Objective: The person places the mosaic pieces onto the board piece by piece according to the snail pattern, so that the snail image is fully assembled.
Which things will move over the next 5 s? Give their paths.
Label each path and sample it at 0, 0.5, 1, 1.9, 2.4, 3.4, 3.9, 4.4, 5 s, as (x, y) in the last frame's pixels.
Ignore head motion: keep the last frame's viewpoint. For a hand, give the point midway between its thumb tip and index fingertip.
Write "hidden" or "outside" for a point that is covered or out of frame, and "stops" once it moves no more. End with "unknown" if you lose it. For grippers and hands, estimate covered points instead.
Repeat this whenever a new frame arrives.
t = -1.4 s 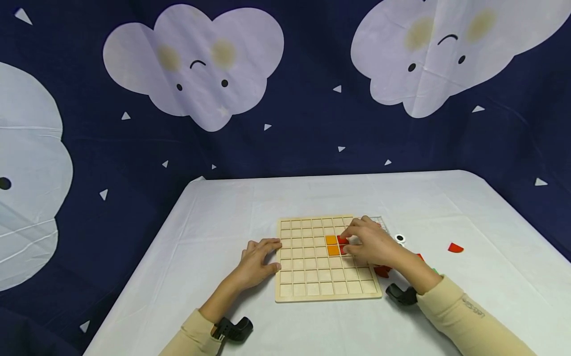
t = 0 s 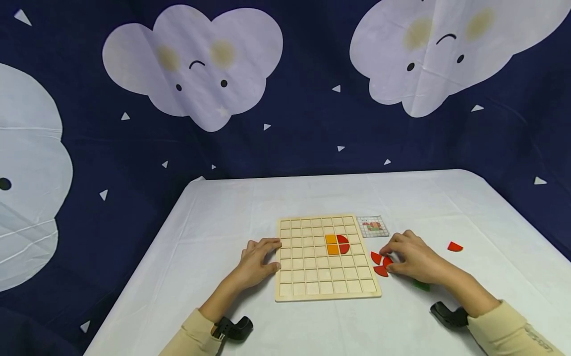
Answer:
red quarter-circle piece: (386, 262) (389, 262) (385, 257) (330, 238) (319, 236) (319, 241) stops
right hand: (385, 263) (390, 264) (387, 258) (332, 239) (320, 238) (321, 243) (334, 234) (364, 245) (387, 272)

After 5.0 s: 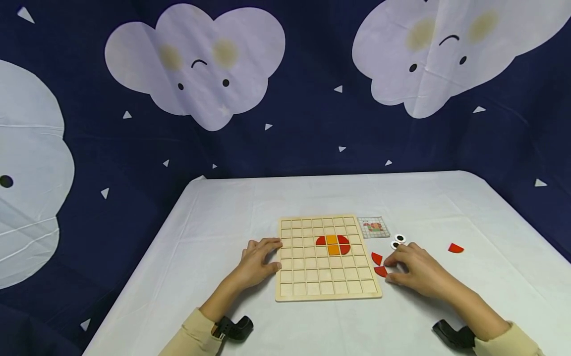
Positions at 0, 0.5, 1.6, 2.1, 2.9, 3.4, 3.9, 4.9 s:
red quarter-circle piece: (381, 271) (381, 272) (345, 254) (323, 248) stops
right hand: (387, 273) (385, 274) (350, 258) (327, 252) (325, 254) (325, 253) (326, 253) (352, 246)

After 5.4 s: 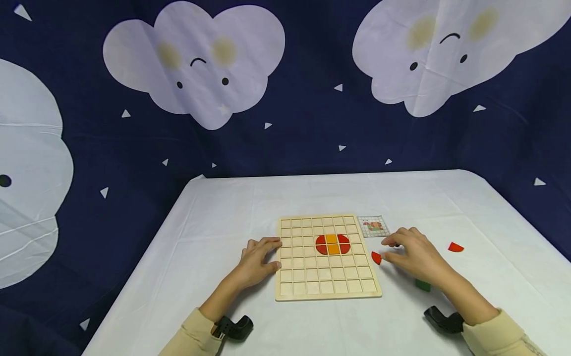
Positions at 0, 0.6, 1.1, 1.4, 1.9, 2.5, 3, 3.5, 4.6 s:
green square piece: (423, 285) (423, 285) (423, 280) (424, 279) (417, 281) (359, 265) (337, 259) stops
red quarter-circle piece: hidden (431, 278) (431, 270) stops
right hand: (385, 252) (416, 281) (424, 285) (426, 283) (419, 284) (362, 267) (339, 263) (337, 263) (367, 256)

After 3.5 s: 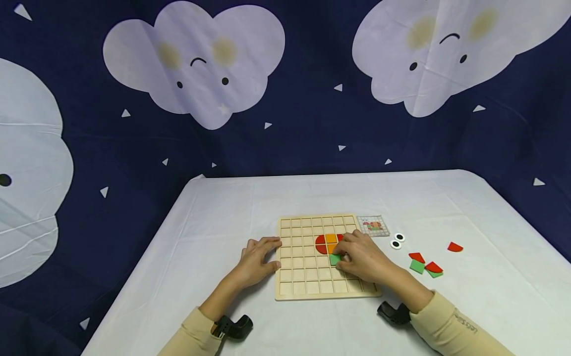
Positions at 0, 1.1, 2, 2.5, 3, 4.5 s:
right hand: (337, 263) (367, 256) (384, 263) (381, 258) (374, 252) (383, 259)

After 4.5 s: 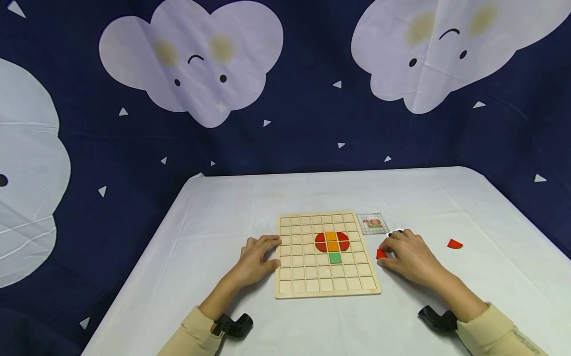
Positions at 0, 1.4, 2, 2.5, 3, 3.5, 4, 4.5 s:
red quarter-circle piece: (381, 254) (347, 255) stops
green square piece: hidden (417, 263) (417, 263) (417, 263) (417, 263) (417, 262) (416, 262) (406, 259)
right hand: (382, 257) (346, 258) (346, 259) (353, 259) (393, 257) (416, 264) (418, 266) (407, 261)

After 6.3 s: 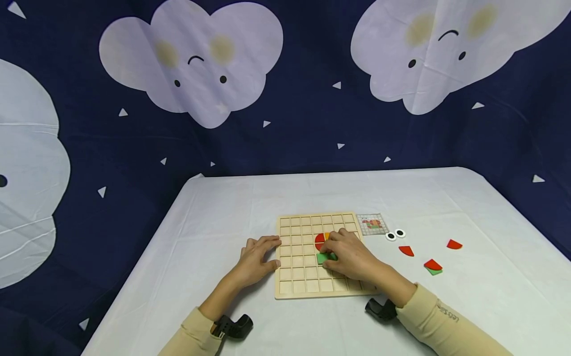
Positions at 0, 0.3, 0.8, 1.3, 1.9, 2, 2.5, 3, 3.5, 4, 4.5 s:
red quarter-circle piece: (406, 250) (406, 250) (406, 250) (406, 250) (406, 250) (405, 251) (405, 251) (387, 250) (340, 257) (312, 259) (309, 259)
right hand: (323, 261) (323, 261) (348, 252) (393, 248) (410, 253) (410, 253) (411, 253) (392, 252) (344, 261) (315, 263) (312, 262)

